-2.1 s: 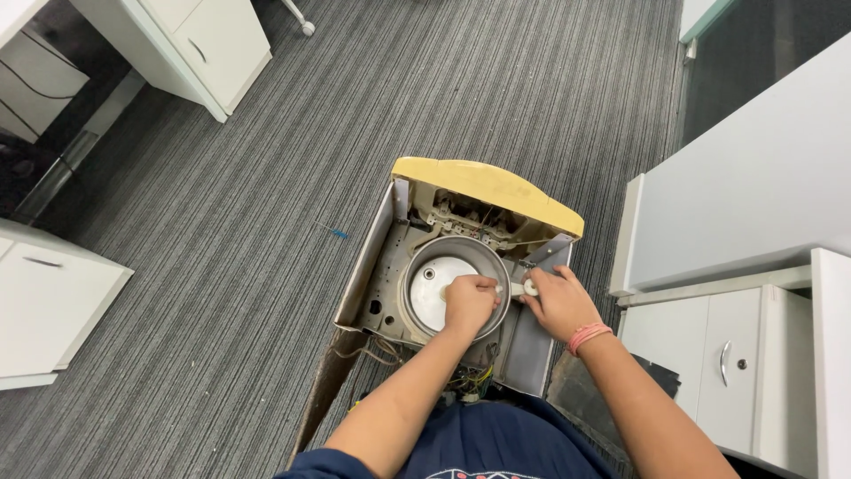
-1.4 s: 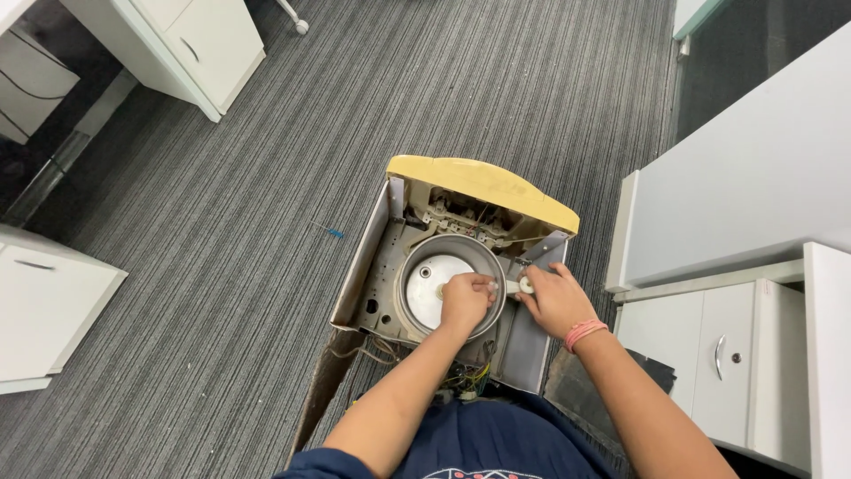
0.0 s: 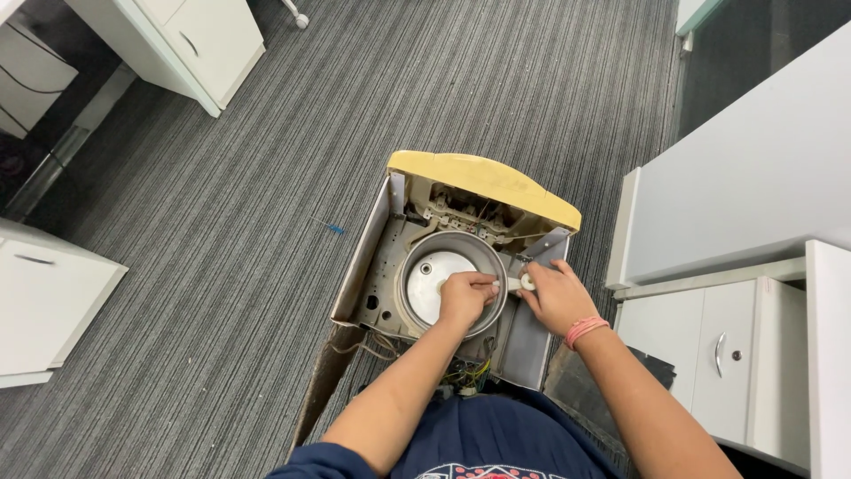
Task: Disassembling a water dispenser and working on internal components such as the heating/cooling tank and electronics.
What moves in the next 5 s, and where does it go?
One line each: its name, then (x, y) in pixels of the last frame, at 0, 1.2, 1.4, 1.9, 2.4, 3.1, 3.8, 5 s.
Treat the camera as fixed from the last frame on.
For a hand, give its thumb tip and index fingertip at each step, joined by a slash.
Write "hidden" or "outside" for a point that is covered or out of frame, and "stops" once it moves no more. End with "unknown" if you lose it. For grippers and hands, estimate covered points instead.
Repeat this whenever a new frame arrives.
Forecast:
left hand: (496, 288)/(496, 279) (495, 280)/(498, 281) (496, 277)/(494, 289) (492, 276)/(494, 284) (493, 270)/(484, 286) (498, 286)/(497, 282) (498, 281)/(499, 281) (499, 278)/(498, 286)

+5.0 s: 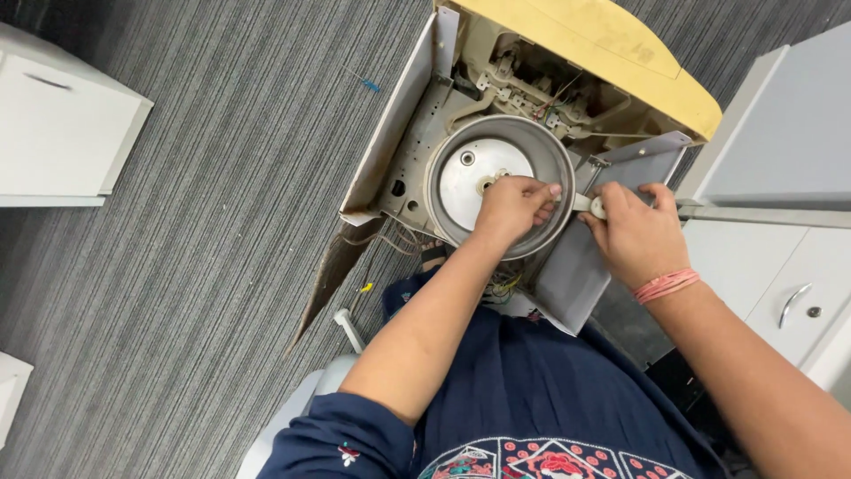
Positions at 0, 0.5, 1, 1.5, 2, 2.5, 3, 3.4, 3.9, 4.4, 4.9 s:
left hand: (559, 189)/(555, 198) (552, 195)/(551, 204) (557, 198)/(555, 193) (547, 200)/(549, 195) (555, 182)/(548, 199) (557, 187)/(548, 192) (552, 200)/(552, 196) (553, 203)/(547, 197) (547, 204)/(551, 195) (559, 203)/(555, 198) (562, 200)/(551, 198)

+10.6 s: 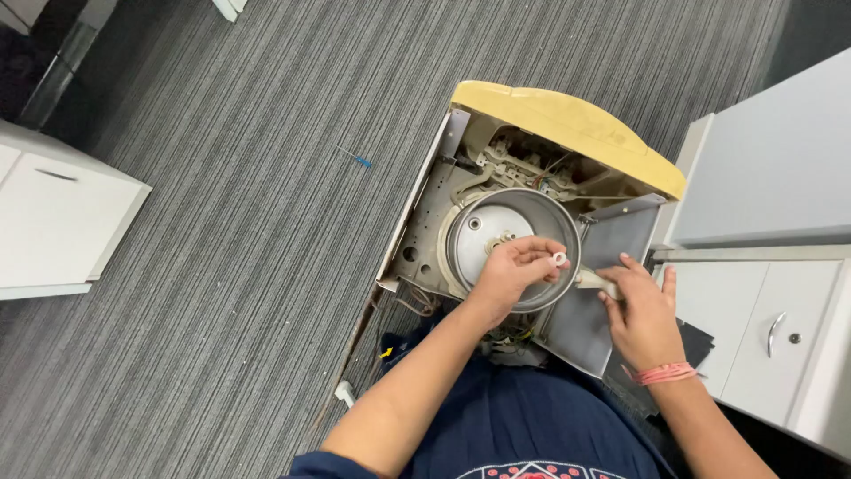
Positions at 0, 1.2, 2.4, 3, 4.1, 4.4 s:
white plastic valve fitting: (597, 282) (576, 301) (573, 300) (574, 297) stops
small white plastic nut: (560, 259) (556, 310) (552, 307) (554, 305) stops
left hand: (557, 263)/(562, 255) (555, 312)/(552, 302) (553, 309)/(547, 300) (559, 310)/(547, 299) (550, 300)/(551, 295) (564, 305)/(550, 291)
right hand: (603, 295)/(599, 275) (599, 295)/(579, 287) (585, 297)/(577, 285) (586, 296)/(580, 281) stops

